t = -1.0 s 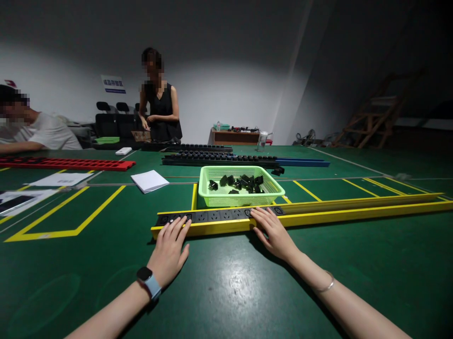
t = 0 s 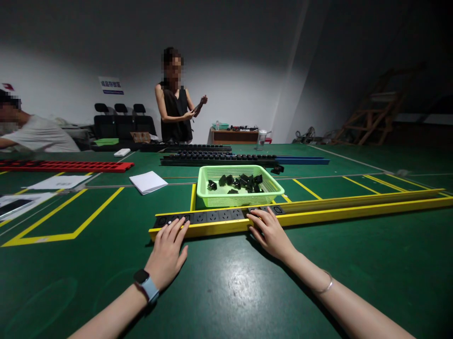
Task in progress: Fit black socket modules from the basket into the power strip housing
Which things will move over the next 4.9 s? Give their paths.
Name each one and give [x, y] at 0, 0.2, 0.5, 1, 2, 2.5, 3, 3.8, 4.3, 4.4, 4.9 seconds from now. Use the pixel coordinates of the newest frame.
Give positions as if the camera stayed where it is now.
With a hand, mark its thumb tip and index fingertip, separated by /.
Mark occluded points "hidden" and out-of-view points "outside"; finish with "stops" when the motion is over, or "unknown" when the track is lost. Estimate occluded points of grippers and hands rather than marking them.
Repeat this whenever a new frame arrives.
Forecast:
yellow power strip housing: [303, 214] [303, 214] [303, 213] [304, 214] [304, 213] [304, 213] [306, 213] [303, 213] [301, 212] [304, 213] [315, 212]
right hand: [253, 228]/[248, 216] [254, 226]/[250, 215] [253, 227]/[250, 215] [242, 241]/[234, 223] [245, 232]/[238, 218] [246, 229]/[239, 216] [247, 223]/[241, 219] [248, 222]/[241, 219] [249, 222]/[243, 218] [253, 222]/[246, 218] [271, 222]/[266, 217]

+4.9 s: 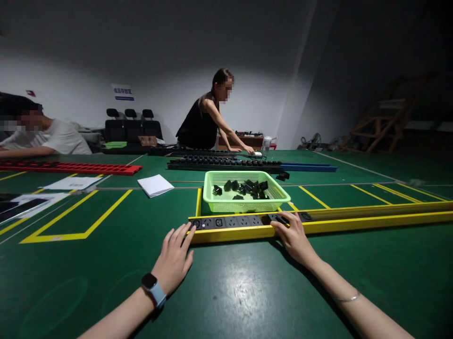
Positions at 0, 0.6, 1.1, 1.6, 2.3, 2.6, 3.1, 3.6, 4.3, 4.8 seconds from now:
right hand: [277, 229]/[272, 224] [263, 240]/[256, 222] [262, 240]/[253, 223] [264, 234]/[256, 220] [262, 234]/[259, 225] [263, 234]/[258, 223] [252, 247]/[243, 228] [251, 244]/[244, 225] [252, 237]/[246, 220] [253, 237]/[248, 222]

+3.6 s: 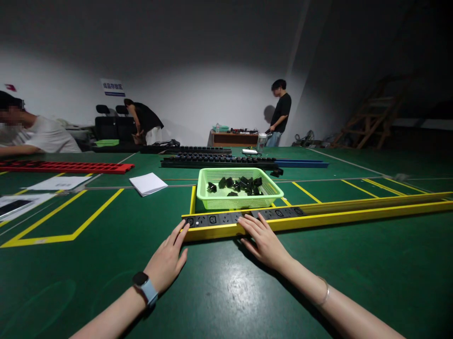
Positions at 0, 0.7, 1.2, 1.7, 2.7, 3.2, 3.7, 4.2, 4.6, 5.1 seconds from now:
black three-pin socket module: [239, 217] [244, 216] [246, 216] [247, 216] [248, 216] [248, 216] [247, 216] [247, 215] [255, 214] [260, 214]
right hand: [244, 240]/[237, 221] [246, 233]/[240, 216] [247, 232]/[241, 218] [248, 236]/[240, 221] [246, 234]/[237, 224] [244, 234]/[240, 233] [244, 231]/[241, 232] [245, 231]/[242, 231] [255, 230]/[251, 230] [255, 235]/[250, 231]

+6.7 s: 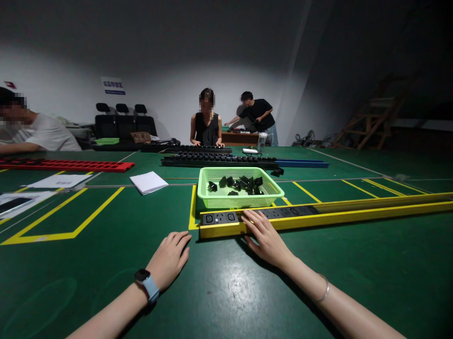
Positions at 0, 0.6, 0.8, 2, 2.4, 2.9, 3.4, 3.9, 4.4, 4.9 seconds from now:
black socket module with white dot: [219, 218] [219, 218] [219, 218] [220, 218] [221, 218] [226, 217] [229, 217] stops
black IEC socket module: [231, 218] [233, 217] [235, 217] hidden hidden [242, 216] stops
right hand: [249, 236]/[241, 218] [244, 242]/[233, 224] [244, 241]/[235, 222] [227, 227]/[227, 216] [221, 239]/[219, 218] [227, 233]/[222, 217] [229, 230]/[227, 215] [225, 240]/[216, 222] [221, 247]/[209, 228] [220, 242]/[214, 222]

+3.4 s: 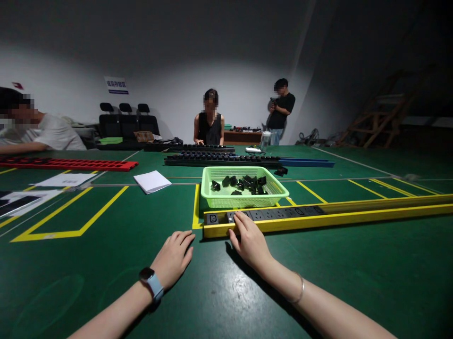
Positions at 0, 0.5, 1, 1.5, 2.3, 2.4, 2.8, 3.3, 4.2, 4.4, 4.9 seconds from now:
black three-pin socket module: hidden hidden hidden hidden hidden hidden hidden [232, 185] [204, 213] [205, 209] [210, 204]
black IEC socket module: [213, 218] [213, 218] [213, 219] [220, 218] [224, 218] [224, 218] [224, 217] [224, 217] hidden hidden hidden
right hand: [233, 230]/[231, 215] [229, 240]/[221, 222] [226, 247]/[213, 228] [224, 243]/[218, 222] [225, 236]/[221, 222] [226, 235]/[221, 221] [239, 184]/[239, 181] [228, 184]/[229, 178] [199, 220]/[204, 205] [199, 216]/[203, 198] [209, 200]/[207, 198]

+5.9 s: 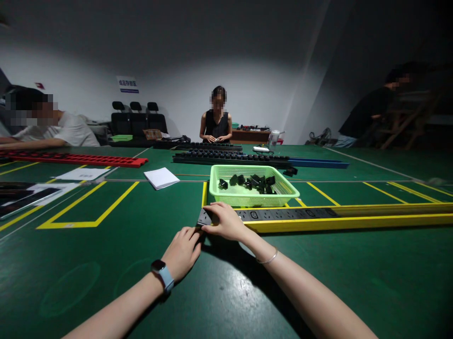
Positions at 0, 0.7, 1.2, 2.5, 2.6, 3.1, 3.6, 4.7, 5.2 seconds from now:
black three-pin socket module: [205, 218] [206, 217] [205, 217] [207, 219] [207, 219] [209, 220] [214, 217] [219, 216] [219, 216]
right hand: [203, 229]/[203, 208] [206, 228]/[203, 208] [205, 226]/[203, 208] [208, 228]/[200, 211] [207, 228]/[199, 214] [207, 228]/[205, 218] [208, 222]/[212, 222] [338, 227]/[341, 216] [342, 225]/[349, 218]

